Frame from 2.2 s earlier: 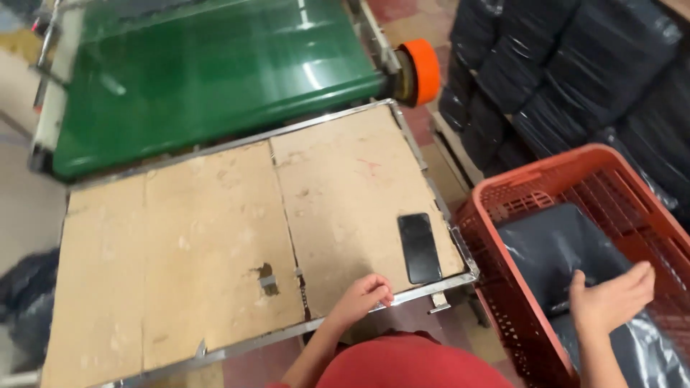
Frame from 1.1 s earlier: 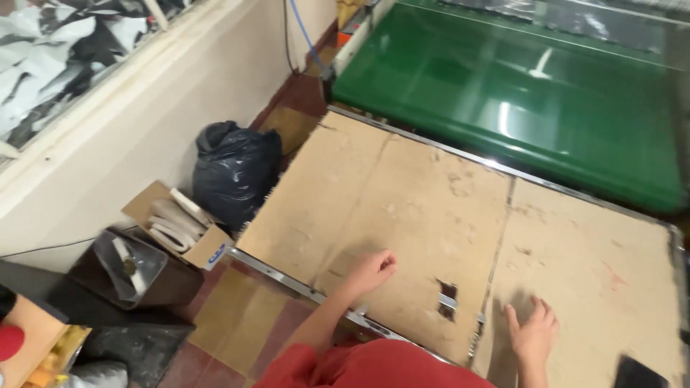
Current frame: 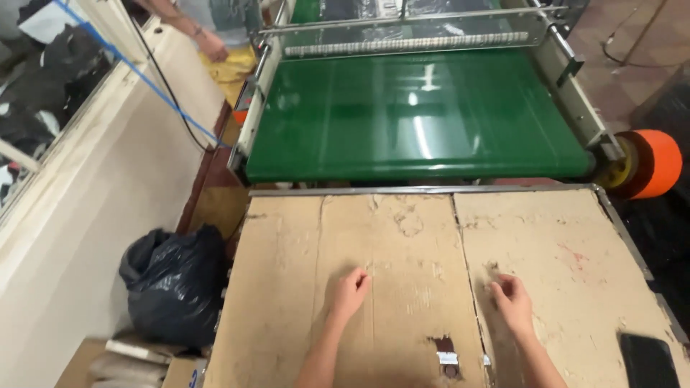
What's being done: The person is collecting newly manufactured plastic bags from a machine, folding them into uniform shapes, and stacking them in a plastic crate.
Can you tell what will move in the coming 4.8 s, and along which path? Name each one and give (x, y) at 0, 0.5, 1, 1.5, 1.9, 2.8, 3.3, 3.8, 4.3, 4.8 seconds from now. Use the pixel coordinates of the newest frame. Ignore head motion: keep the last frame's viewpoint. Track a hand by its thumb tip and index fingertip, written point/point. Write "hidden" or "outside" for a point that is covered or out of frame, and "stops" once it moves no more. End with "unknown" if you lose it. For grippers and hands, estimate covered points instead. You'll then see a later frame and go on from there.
black plastic bag bundle: (359, 13) (359, 13) (359, 13) (352, 150) (334, 270) (358, 258) (350, 268) (353, 268) (355, 276) (357, 314)
black plastic bag bundle: (453, 11) (453, 11) (453, 11) (502, 159) (514, 213) stops
left hand: (367, 278)/(365, 282) (363, 206)/(364, 210) (344, 187)/(358, 188) (332, 226)/(334, 224) (325, 362)/(326, 374) (289, 329)/(282, 339) (284, 356)/(275, 350) (387, 288)/(376, 260) (323, 246)/(341, 249) (282, 277)/(285, 280)
right hand: (494, 284)/(498, 278) (478, 220)/(477, 218) (481, 186)/(468, 188) (487, 262)/(488, 261) (427, 312)/(447, 283) (429, 307)/(444, 288) (432, 326)/(443, 298) (392, 225)/(418, 209) (382, 221)/(388, 217) (449, 327)/(430, 321)

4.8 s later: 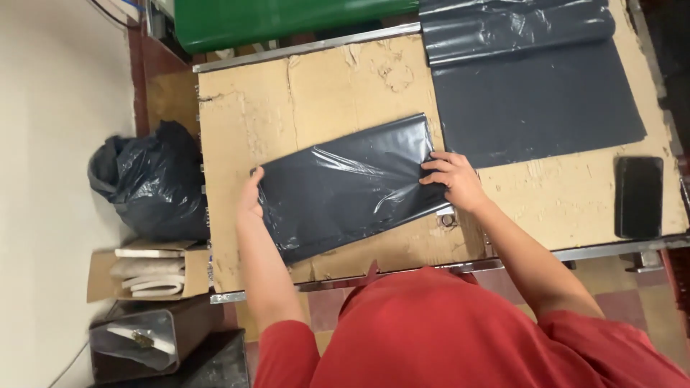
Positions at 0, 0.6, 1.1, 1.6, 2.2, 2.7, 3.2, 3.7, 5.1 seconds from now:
black plastic bag bundle: (350, 188) (358, 192) (354, 184) (353, 212) (360, 183) (360, 186) (304, 197) stops
black plastic bag bundle: (523, 59) (523, 59) (523, 59) (523, 59) (523, 59) (523, 59) (532, 35) (531, 11) (494, 125)
left hand: (262, 164)/(266, 167) (357, 184)/(337, 159) (321, 252)/(305, 231) (324, 204)/(339, 222) (307, 189)/(303, 198) (306, 188)/(299, 197) (365, 166)/(355, 142) (470, 139)/(477, 99) (432, 48)/(416, 51)
right hand: (446, 184)/(426, 182) (342, 186)/(343, 151) (362, 195)/(363, 161) (378, 250)/(373, 256) (385, 197)/(388, 208) (395, 197)/(393, 208) (456, 156)/(469, 136) (481, 147)/(487, 149) (590, 61)/(590, 61)

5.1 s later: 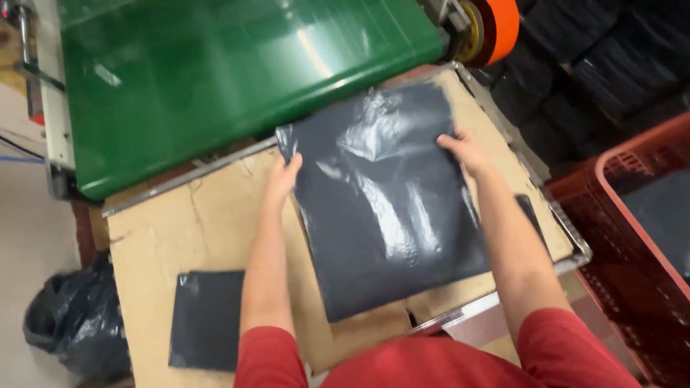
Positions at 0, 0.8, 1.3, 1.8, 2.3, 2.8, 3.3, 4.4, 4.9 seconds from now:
black plastic bag bundle: (210, 320) (210, 320) (210, 320) (210, 320) (210, 320) (210, 320) (210, 320) (233, 320) (221, 361)
black plastic bag bundle: (386, 199) (377, 194) (388, 236) (393, 242) (409, 252) (437, 246) (414, 262) (226, 317) (217, 358)
left hand: (303, 158)/(296, 159) (341, 178)/(326, 166) (292, 206)/(313, 203) (337, 268)/(318, 259) (399, 315)/(385, 309) (405, 218)/(386, 219) (381, 266)/(374, 272) (198, 294)/(177, 295) (200, 333)/(176, 328)
right hand: (434, 138)/(439, 134) (406, 127)/(421, 114) (451, 220)/(453, 216) (467, 273)/(462, 246) (390, 320)/(381, 295) (456, 278)/(449, 286) (436, 272)/(434, 264) (263, 303)/(276, 268) (226, 336)/(223, 330)

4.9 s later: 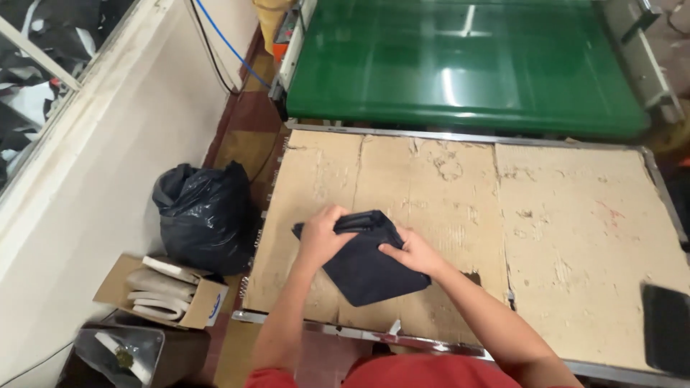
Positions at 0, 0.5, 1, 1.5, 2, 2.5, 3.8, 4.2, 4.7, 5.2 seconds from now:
black plastic bag bundle: (364, 262) (503, 263) outside outside outside outside hidden hidden hidden hidden
black plastic bag bundle: (367, 257) (500, 258) outside outside outside outside hidden hidden hidden hidden
left hand: (360, 232)/(348, 217) (466, 267)/(458, 261) (593, 352)/(589, 357) (624, 377)/(624, 380) (621, 381)/(622, 383) (573, 359)/(573, 364) (346, 244)/(343, 249) (346, 242)/(343, 254) (343, 241)/(341, 254) (362, 191)/(364, 194)
right hand: (379, 245)/(379, 240) (536, 258)/(538, 261) outside outside outside outside (515, 263)/(539, 248) (518, 263)/(540, 249) (516, 263)/(539, 249) (535, 206)/(537, 204)

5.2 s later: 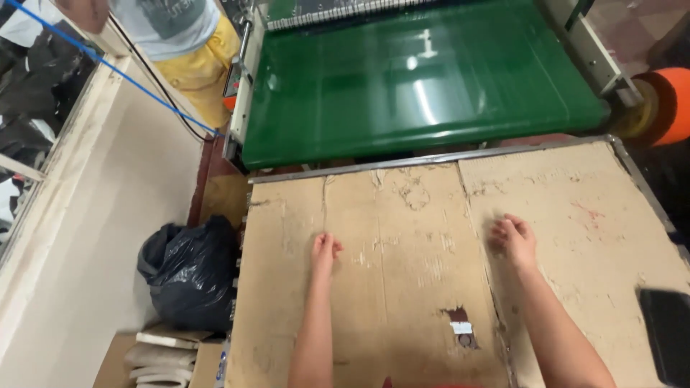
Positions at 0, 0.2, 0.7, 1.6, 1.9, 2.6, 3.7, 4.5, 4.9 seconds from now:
black plastic bag bundle: hidden (360, 18) (360, 18) (316, 355) (351, 329) (351, 275) (362, 246) (361, 250) (359, 263)
left hand: (330, 235)/(333, 237) (338, 209)/(342, 213) (317, 175)/(337, 172) outside/(322, 387) (286, 316)/(281, 300) (295, 338)/(287, 342) (364, 252)/(349, 236) (372, 253)/(354, 233) (316, 231)/(347, 232)
right hand: (505, 220)/(507, 216) (497, 195)/(494, 193) (503, 138)/(480, 150) (457, 328)/(463, 309) (474, 333)/(462, 311) (424, 256)/(439, 232) (419, 232)/(414, 205) (394, 194)/(395, 170) (385, 196)/(384, 191)

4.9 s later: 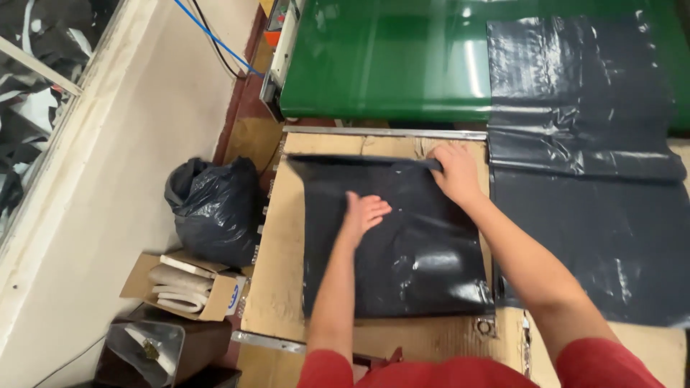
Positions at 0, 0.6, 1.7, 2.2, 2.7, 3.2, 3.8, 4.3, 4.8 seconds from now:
black plastic bag bundle: (395, 237) (388, 266) (394, 274) (395, 306) (401, 276) (362, 283) stops
black plastic bag bundle: (588, 167) (588, 167) (588, 167) (588, 167) (588, 167) (584, 182) (588, 185) (605, 175) (616, 247)
left hand: (349, 194)/(380, 199) (318, 234)/(305, 222) (338, 322)/(332, 317) (360, 272)/(371, 297) (347, 271)/(342, 275) (465, 279)/(480, 261) (510, 309)/(518, 272) (517, 271)/(532, 259) (576, 353)/(603, 371)
right hand: (431, 170)/(432, 164) (456, 290)/(451, 286) (385, 301)/(393, 259) (411, 350)/(415, 357) (442, 300)/(437, 315) (656, 261)/outside (683, 238)/outside (633, 282)/(629, 291) (589, 316)/(580, 303)

